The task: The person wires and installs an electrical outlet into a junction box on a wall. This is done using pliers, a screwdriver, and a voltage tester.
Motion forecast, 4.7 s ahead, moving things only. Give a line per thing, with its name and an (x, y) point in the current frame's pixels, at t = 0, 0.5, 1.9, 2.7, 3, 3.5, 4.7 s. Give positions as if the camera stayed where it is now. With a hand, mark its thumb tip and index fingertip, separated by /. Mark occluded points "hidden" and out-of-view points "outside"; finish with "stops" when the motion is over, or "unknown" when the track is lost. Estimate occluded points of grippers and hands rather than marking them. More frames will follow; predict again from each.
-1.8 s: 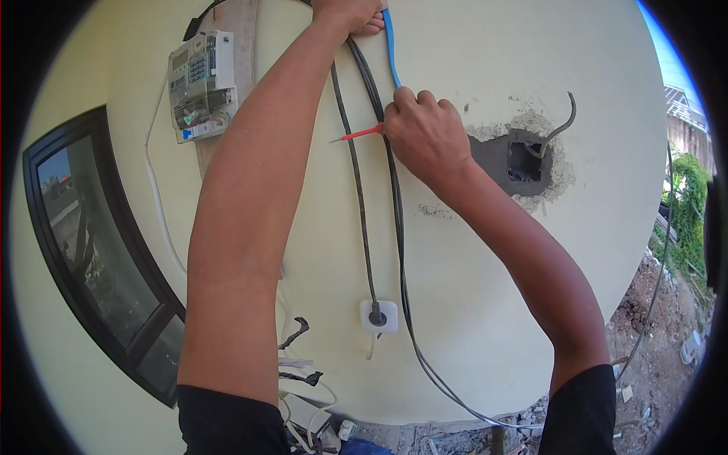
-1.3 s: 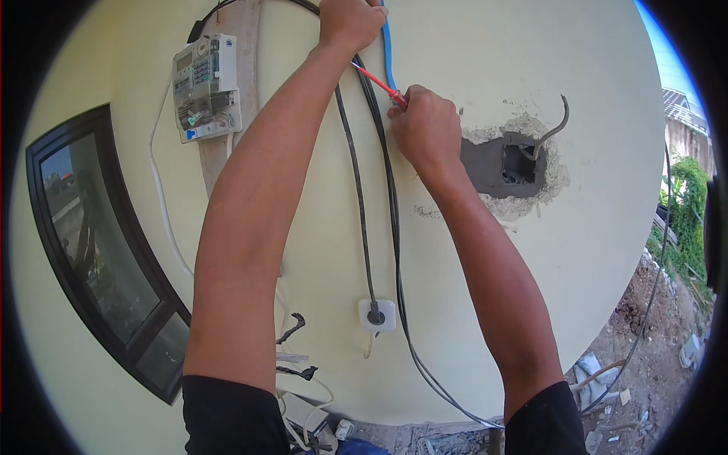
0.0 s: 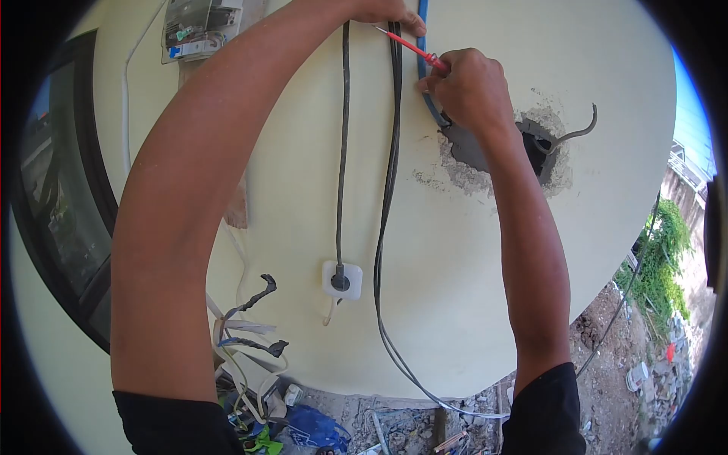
red voltage tester screwdriver: (423, 55) (430, 77) (499, 252) (450, 449) (453, 437) (467, 443) (465, 437)
left hand: (419, 25)/outside (419, 35)/outside (451, 7)/outside (429, 406)/(420, 379) (519, 240)/(512, 167) (531, 200)/(524, 125) (514, 206)/(497, 149)
right hand: (430, 84)/(439, 82) (434, 112)/(446, 100) (490, 272)/(486, 259) (440, 454)/outside (442, 450)/(446, 448) (456, 452)/(458, 451) (457, 442)/(457, 444)

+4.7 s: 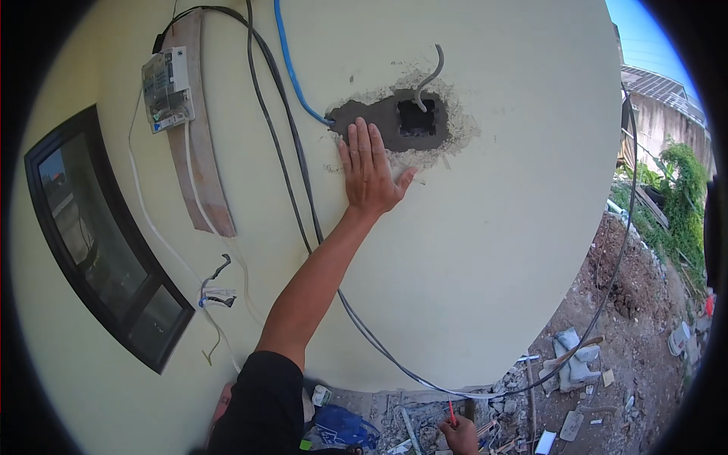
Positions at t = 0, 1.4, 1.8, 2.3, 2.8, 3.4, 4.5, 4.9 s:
red voltage tester screwdriver: (453, 417) (449, 416) (455, 412) (442, 422) (428, 426) (426, 422) outside (513, 453)
left hand: (417, 169)/(374, 125) (379, 155)/(344, 129) (430, 339)/(425, 317) (422, 426)/(422, 420) (424, 420)/(429, 422) (427, 426)/(427, 425) outside outside
right hand: (443, 423)/(445, 426) (439, 423)/(445, 423) (441, 426)/(445, 426) (430, 431)/(432, 430) (426, 438)/(420, 432) (427, 434)/(423, 436) outside outside

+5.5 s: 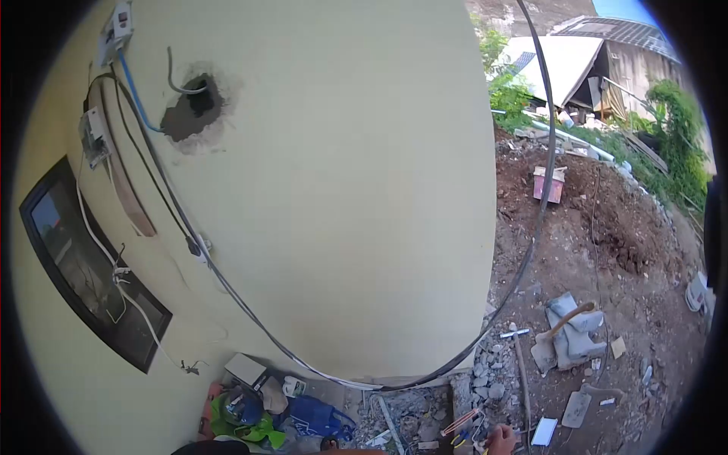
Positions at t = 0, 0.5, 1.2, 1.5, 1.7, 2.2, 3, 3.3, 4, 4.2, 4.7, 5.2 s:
grey wire: (173, 84) (173, 84) (173, 84) (173, 84) (173, 84) (164, 56) (156, 73) (155, 79) (151, 83) (169, 92) (149, 117) (153, 113)
black wire: hidden hidden hidden hidden hidden hidden hidden hidden (182, 72) (206, 73) (204, 83) (196, 89)
left hand: outside (214, 144)/(186, 115) (209, 118)/(187, 90) (210, 115)/(192, 89) (194, 109)/(176, 87) (174, 56)/(179, 47) (168, 67)/(173, 57) (157, 67)/(161, 64) (155, 73)/(160, 69) (163, 87)/(160, 83) (150, 104)/(154, 102) (158, 101)/(164, 90)
right hand: (496, 427)/(495, 426) (199, 186)/(201, 163) (234, 131)/(219, 108) (236, 132)/(221, 110) (214, 117)/(213, 94) (175, 43)/(185, 43) (168, 51)/(174, 59) (176, 54)/(174, 61) (197, 58)/(192, 63) (227, 63)/(222, 60) (218, 53)/(223, 55) (207, 63)/(213, 63)

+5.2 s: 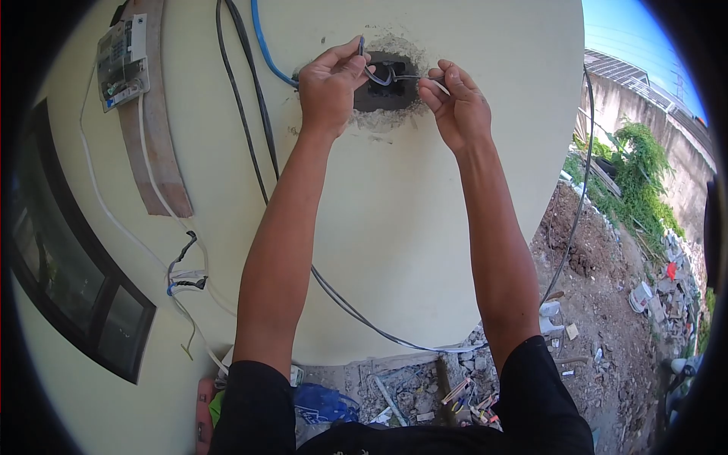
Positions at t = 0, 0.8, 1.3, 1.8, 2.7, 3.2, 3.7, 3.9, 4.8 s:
grey wire: (370, 73) (388, 55) (400, 56) (399, 51) (393, 44) stops
left hand: (356, 55)/(362, 47) (365, 51)/(377, 49) (371, 95)/(374, 92) (392, 90)/(386, 89) (424, 145)/(413, 130) (447, 396)/(444, 397) (392, 431)/(388, 432) (392, 450)/(387, 451) (404, 453)/(400, 454)
right hand: (452, 68)/(439, 64) (380, 32)/(382, 36) (417, 20)/(416, 27) (416, 18)/(415, 27) (459, 69)/(455, 61) (455, 381)/(455, 370) (492, 423)/(490, 427) (467, 405)/(467, 408) (465, 410)/(468, 406)

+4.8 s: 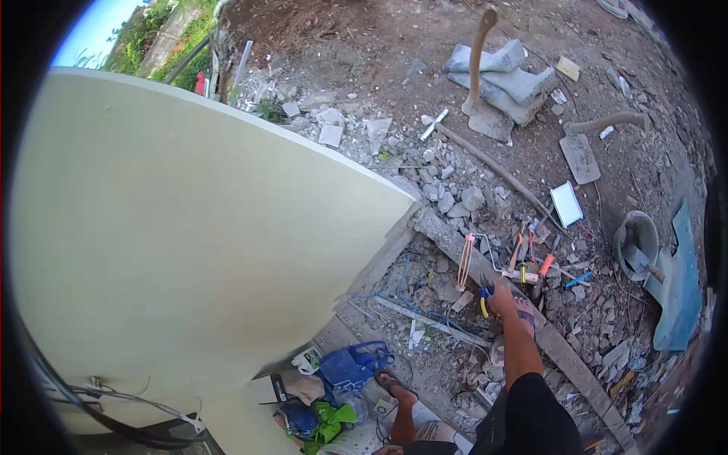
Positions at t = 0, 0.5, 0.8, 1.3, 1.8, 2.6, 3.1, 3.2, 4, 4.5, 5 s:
blue and yellow pliers: (487, 292) (347, 432) hidden hidden hidden hidden hidden hidden hidden hidden hidden

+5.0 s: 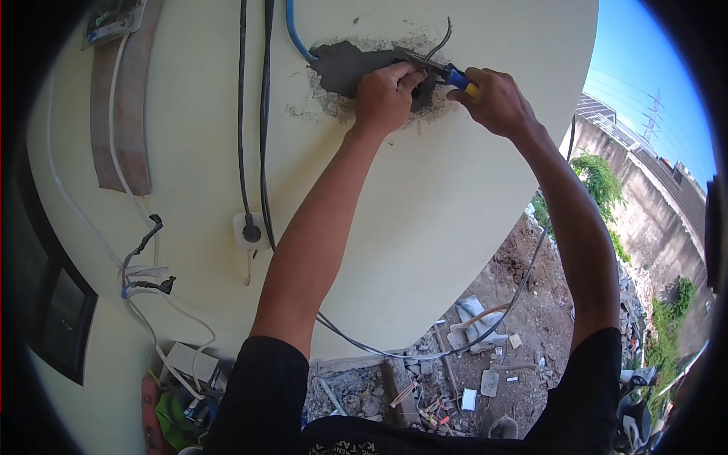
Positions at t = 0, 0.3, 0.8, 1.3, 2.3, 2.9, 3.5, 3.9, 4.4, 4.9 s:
blue and yellow pliers: (452, 75) (476, 76) (489, 146) (478, 132) (473, 112) (476, 104) (475, 107) (467, 116) (446, 127) (458, 145)
grey wire: (437, 48) (432, 54) (424, 63) (417, 72) hidden hidden hidden hidden hidden hidden
left hand: (420, 74)/(420, 72) (421, 71)/(425, 63) (411, 73)/(403, 75) (399, 70)/(406, 59) (436, 79)/(435, 72) (434, 79)/(433, 75) (435, 79)/(434, 71) (437, 79)/(431, 71) (431, 79)/(428, 74) (430, 87)/(428, 84)
right hand: (454, 95)/(473, 94) (466, 90)/(477, 116) (479, 157)/(484, 187) (481, 162)/(488, 174) (492, 140)/(488, 135) (501, 126)/(500, 120) (499, 132)/(494, 127) (482, 145)/(480, 145) (447, 167)/(453, 160) (470, 182)/(464, 187)

